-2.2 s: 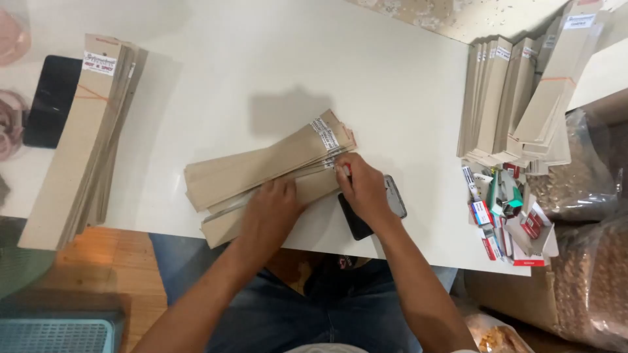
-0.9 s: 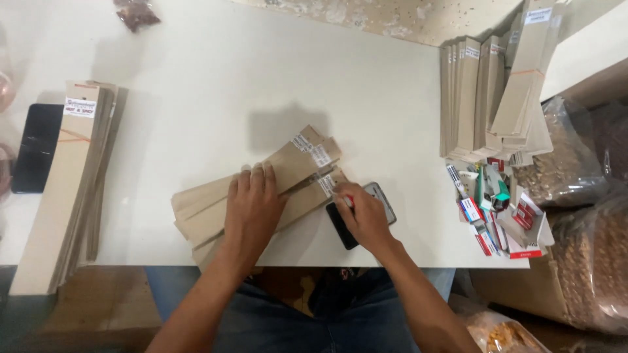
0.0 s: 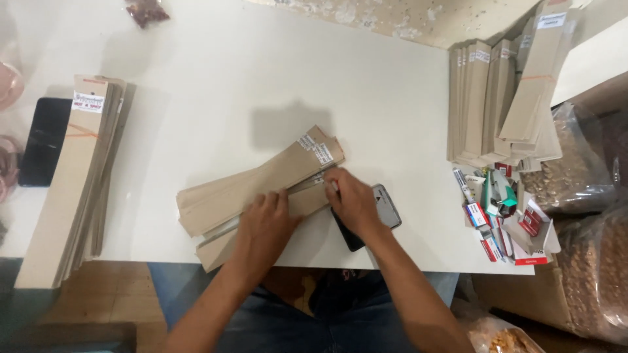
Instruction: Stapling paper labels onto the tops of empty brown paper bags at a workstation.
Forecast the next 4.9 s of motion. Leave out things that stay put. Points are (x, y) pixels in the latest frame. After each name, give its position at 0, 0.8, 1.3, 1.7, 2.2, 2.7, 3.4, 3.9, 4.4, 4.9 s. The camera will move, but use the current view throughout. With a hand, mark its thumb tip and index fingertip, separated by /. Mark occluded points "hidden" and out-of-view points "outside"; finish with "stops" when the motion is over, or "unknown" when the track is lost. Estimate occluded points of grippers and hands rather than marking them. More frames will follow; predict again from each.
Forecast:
small red-handled date stamp: (333, 186) (333, 183) (350, 203) (348, 197) (330, 186) (355, 215) (361, 217) (336, 185) (345, 196) (357, 217)
left hand: (301, 217)/(283, 193) (294, 222)/(280, 201) (292, 198)/(275, 171) (292, 226)/(278, 204) (294, 212)/(279, 185) (293, 213)/(279, 191) (292, 225)/(278, 203) (289, 225)/(278, 204) (293, 202)/(279, 176) (291, 221)/(277, 200)
right hand: (325, 185)/(328, 180) (326, 181)/(327, 177) (341, 202)/(342, 198) (341, 194)/(344, 191) (325, 186)/(327, 179) (349, 211)/(351, 210) (351, 213)/(355, 210) (328, 183)/(332, 180) (334, 192)/(337, 189) (349, 213)/(352, 211)

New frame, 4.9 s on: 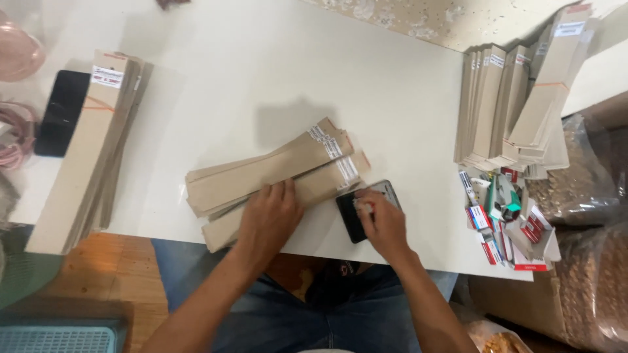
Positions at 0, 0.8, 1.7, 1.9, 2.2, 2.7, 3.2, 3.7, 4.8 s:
small red-handled date stamp: (365, 207) (367, 190) (367, 210) (365, 210) stops
left hand: (299, 207)/(287, 184) (294, 212)/(284, 191) (302, 210)/(301, 185) stops
right hand: (357, 203)/(360, 201) (358, 185)/(361, 182) (360, 207)/(361, 206) (357, 206)/(362, 203) (360, 207)/(359, 198) stops

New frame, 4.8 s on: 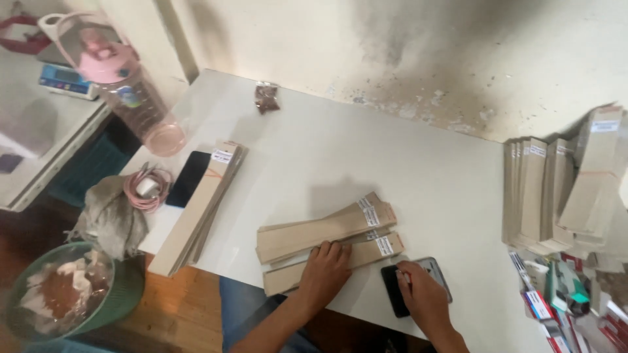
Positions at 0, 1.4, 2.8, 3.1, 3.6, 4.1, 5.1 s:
small red-handled date stamp: (404, 277) (414, 278) (391, 244) (412, 281) (394, 243) (402, 258) (391, 243)
left hand: (340, 264)/(348, 247) (373, 273)/(371, 241) (351, 270)/(345, 252) (353, 261)/(343, 240) (352, 274)/(344, 251) (350, 247)/(343, 219) (350, 271)/(342, 251)
right hand: (401, 276)/(398, 267) (408, 274)/(411, 269) (386, 240)/(389, 238) (405, 277)/(408, 274) (389, 240)/(390, 239) (394, 254)/(396, 253) (386, 240)/(388, 239)

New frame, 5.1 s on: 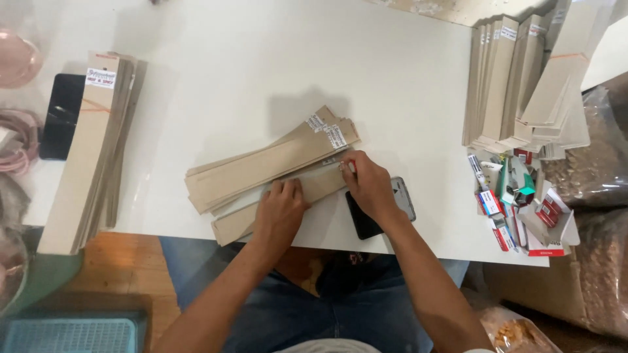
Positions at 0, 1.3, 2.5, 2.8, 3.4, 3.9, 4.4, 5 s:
small red-handled date stamp: (349, 168) (363, 181) (374, 188) (361, 184) (369, 198) (368, 186) (342, 174) (388, 203)
left hand: (307, 204)/(295, 184) (305, 178)/(294, 151) (300, 201)/(294, 185) (306, 186)/(296, 158) (300, 178)/(293, 157) (289, 208)/(288, 191) (310, 206)/(295, 181) (284, 181)/(279, 160)
right hand: (343, 165)/(346, 163) (354, 176)/(356, 176) (367, 184)/(369, 182) (352, 181)/(354, 179) (363, 194)/(364, 192) (361, 183)/(365, 181) (336, 171)/(338, 168) (384, 199)/(384, 191)

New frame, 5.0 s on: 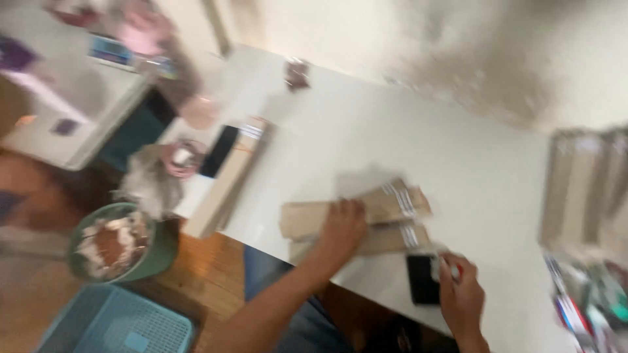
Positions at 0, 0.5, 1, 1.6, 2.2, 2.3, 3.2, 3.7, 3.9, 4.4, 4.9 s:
small red-handled date stamp: (448, 270) (437, 263) (436, 259) (461, 273) (429, 258) (433, 262) (427, 261) (411, 229) (425, 234) (418, 234) (436, 262)
left hand: (358, 223)/(358, 205) (357, 241)/(360, 231) (358, 240)/(359, 235) (363, 252)/(364, 233) (371, 251)/(367, 228) (371, 250)/(367, 229) (369, 250)/(365, 230) (368, 251)/(364, 231) (368, 251)/(364, 231) (371, 246)/(368, 221) (367, 253)/(361, 231)
right hand: (445, 264)/(446, 258) (436, 252)/(435, 257) (431, 250)/(429, 243) (459, 271)/(466, 267) (425, 257)/(427, 255) (427, 256)/(429, 257) (423, 258)/(424, 256) (407, 225)/(410, 224) (418, 231)/(421, 227) (411, 228)/(414, 226) (431, 256)/(435, 255)

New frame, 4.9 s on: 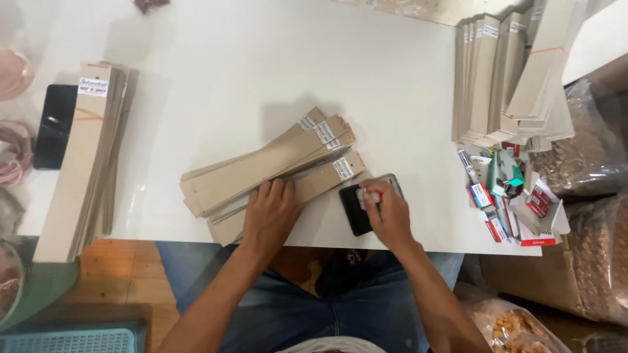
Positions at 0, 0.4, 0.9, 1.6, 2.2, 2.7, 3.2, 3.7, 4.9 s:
small red-handled date stamp: (371, 197) (367, 198) (376, 201) (341, 170) (354, 182) (371, 201) (347, 171) (417, 197) (411, 204)
fanned pile of labelled brown paper strips: (264, 165) (267, 154) (262, 148) stops
thin stack of labelled brown paper strips: (286, 198) (286, 198) (286, 198) (286, 198) (286, 198) (286, 198) (286, 198) (286, 198) (279, 236)
left hand: (301, 208)/(288, 187) (285, 170)/(280, 142) (304, 205)/(294, 181) (307, 204)/(294, 184) (297, 184)/(287, 158) (306, 198)/(292, 174) (300, 208)/(291, 186) (295, 185)/(287, 152) (272, 259)/(260, 231)
right hand: (365, 192)/(369, 190) (360, 197)/(363, 194) (369, 198)/(372, 197) (336, 168)/(336, 165) (345, 177)/(349, 173) (365, 199)/(369, 197) (340, 170)/(342, 167) (424, 191)/(428, 188) (416, 203)/(422, 203)

